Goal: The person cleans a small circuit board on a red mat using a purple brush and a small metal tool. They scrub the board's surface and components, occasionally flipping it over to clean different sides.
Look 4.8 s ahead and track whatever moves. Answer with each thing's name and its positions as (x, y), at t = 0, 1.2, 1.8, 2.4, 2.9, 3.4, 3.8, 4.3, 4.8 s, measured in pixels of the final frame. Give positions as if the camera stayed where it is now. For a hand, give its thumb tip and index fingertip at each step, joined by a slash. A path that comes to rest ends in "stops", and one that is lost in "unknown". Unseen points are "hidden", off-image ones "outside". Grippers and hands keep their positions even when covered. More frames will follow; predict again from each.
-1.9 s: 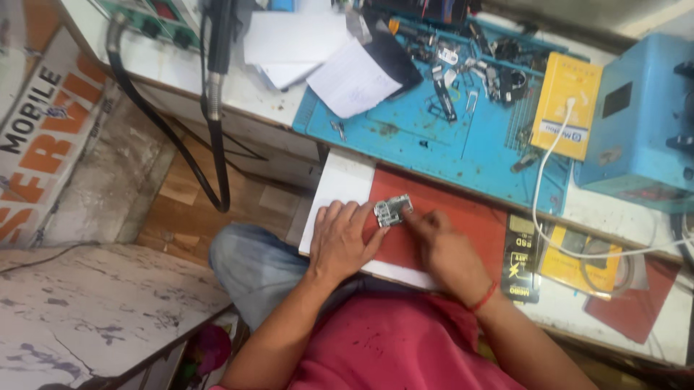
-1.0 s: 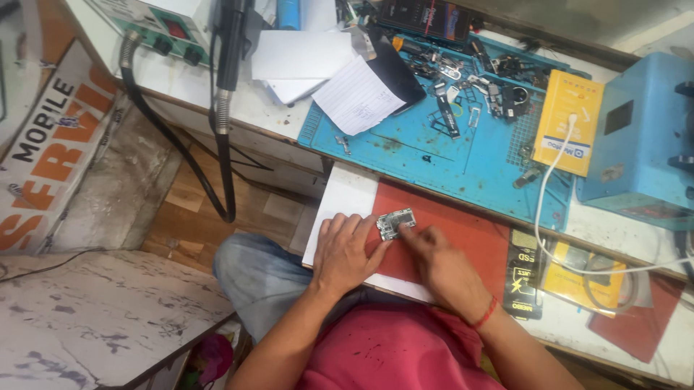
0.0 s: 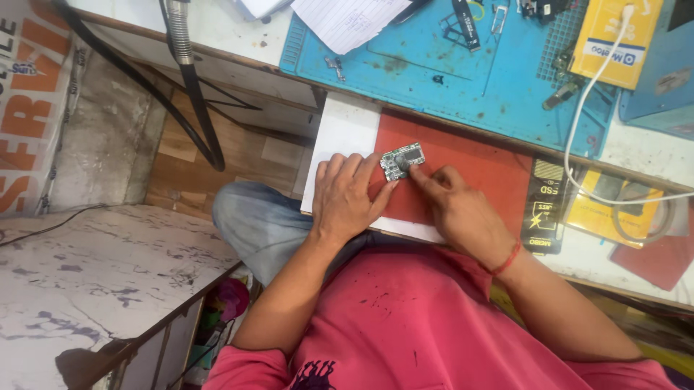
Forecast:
small green circuit board: (402, 161) (401, 159) (398, 176) (398, 176) (397, 171) (385, 167) stops
purple toothbrush: (423, 184) (423, 167) (358, 204) (384, 238) (358, 208) (372, 201) (364, 197) (367, 196) (365, 187)
left hand: (394, 183)/(378, 153) (392, 184)/(378, 156) (361, 192)/(381, 196) (386, 244)/(398, 230) (349, 239)/(353, 207) (369, 223)/(370, 195) (362, 221)/(357, 192) (372, 220)/(370, 193) (369, 216)/(365, 187)
right hand: (438, 198)/(415, 166) (434, 188)/(415, 157) (395, 207)/(397, 177) (422, 233)/(406, 227) (404, 192)/(394, 154) (396, 178)/(395, 147) (397, 178)/(391, 149) (399, 176)/(394, 148) (400, 171)/(397, 150)

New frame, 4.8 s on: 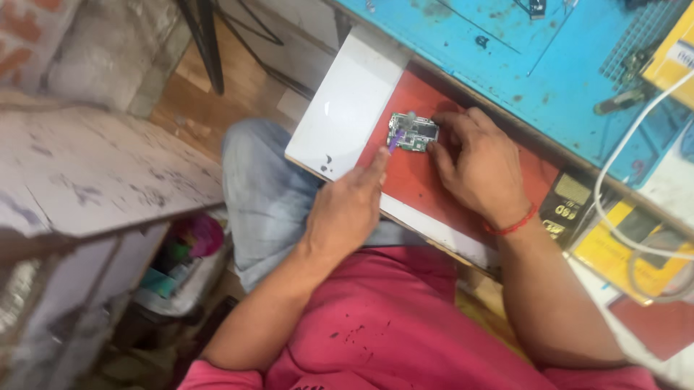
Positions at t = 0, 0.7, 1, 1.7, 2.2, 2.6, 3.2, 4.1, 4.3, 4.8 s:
purple toothbrush: (386, 154) (391, 168) (395, 173) (407, 174) (382, 173) (391, 160) (382, 154) (396, 166) (388, 155) (371, 150)
left hand: (381, 188)/(386, 154) (375, 197)/(394, 153) (373, 208)/(391, 167) (375, 202)/(396, 160) (370, 203)/(384, 165) (373, 190)/(389, 155) (363, 181)/(382, 148) (366, 190)/(392, 153) (371, 187)/(390, 150) (355, 184)/(376, 147)

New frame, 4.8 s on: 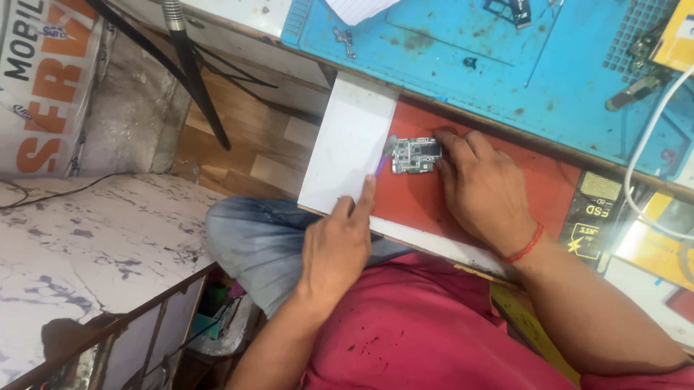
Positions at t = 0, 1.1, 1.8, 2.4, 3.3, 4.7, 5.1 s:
small green circuit board: (415, 155) (414, 157) (418, 156) (408, 157) (411, 162) (426, 171) (420, 172)
purple toothbrush: (372, 180) (384, 188) (373, 171) (397, 180) (380, 181) (378, 185) (386, 201)
left hand: (363, 215)/(376, 176) (363, 218)/(377, 180) (369, 212)/(380, 174) (374, 216)/(389, 174) (368, 224)/(385, 183) (367, 217)/(377, 181) (357, 229)/(378, 190)
right hand: (441, 164)/(439, 136) (438, 166)/(437, 140) (438, 171)/(444, 144) (430, 176)/(438, 148) (433, 177)/(442, 149) (435, 193)/(439, 142) (433, 194)/(433, 152)

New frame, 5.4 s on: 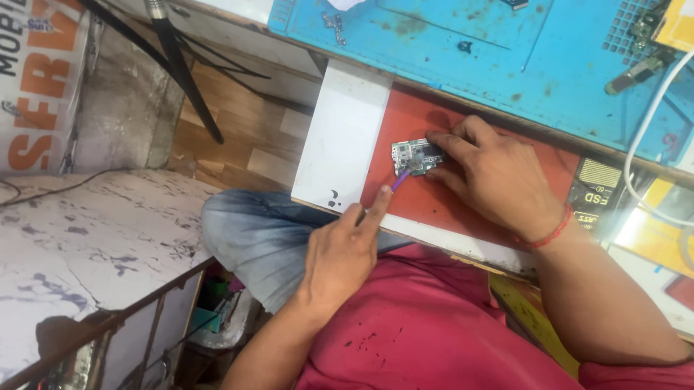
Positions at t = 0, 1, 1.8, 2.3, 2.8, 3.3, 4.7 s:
purple toothbrush: (388, 192) (382, 188) (388, 186) (371, 177) (380, 174) (382, 172) (389, 191)

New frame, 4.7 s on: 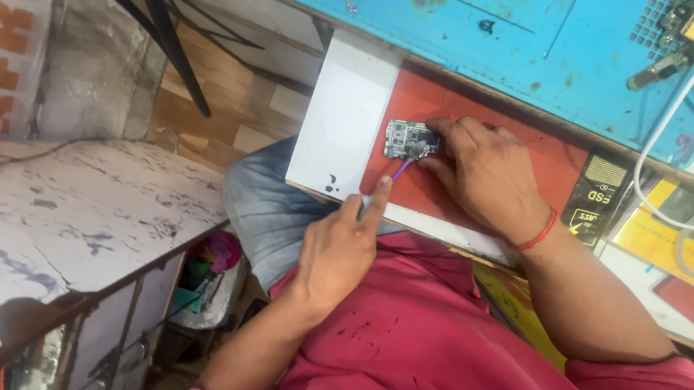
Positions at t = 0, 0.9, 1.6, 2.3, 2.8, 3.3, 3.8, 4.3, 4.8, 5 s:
purple toothbrush: (388, 182) (386, 179) (374, 163) (374, 188) (380, 156) (391, 193) (388, 182) (389, 167) (395, 181) (386, 175)
left hand: (362, 213)/(380, 168) (356, 211)/(377, 166) (355, 206)/(370, 158) (357, 226)/(373, 177) (359, 212)/(375, 163) (368, 221)/(389, 173) (355, 215)/(378, 171) (367, 213)/(387, 166) (363, 215)/(388, 172) (361, 211)/(384, 170)
right hand: (428, 160)/(435, 124) (430, 161)/(435, 124) (427, 166)/(434, 127) (433, 165)/(441, 128) (433, 166)/(442, 131) (432, 165)/(443, 127) (432, 165)/(442, 128) (442, 160)/(446, 133) stops

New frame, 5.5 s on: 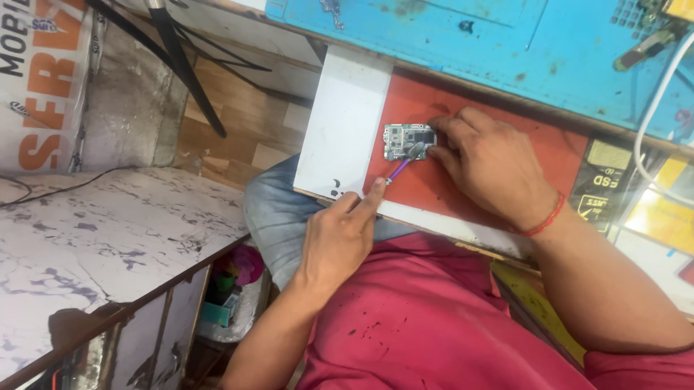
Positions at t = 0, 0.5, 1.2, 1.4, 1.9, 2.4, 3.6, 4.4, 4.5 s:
purple toothbrush: (385, 182) (390, 172) (400, 175) (403, 176) (375, 163) (377, 160) (381, 163) (370, 159) (381, 169)
left hand: (367, 203)/(379, 173) (377, 200)/(388, 166) (379, 204)/(393, 169) (380, 202)/(394, 168) (370, 199)/(375, 168) stops

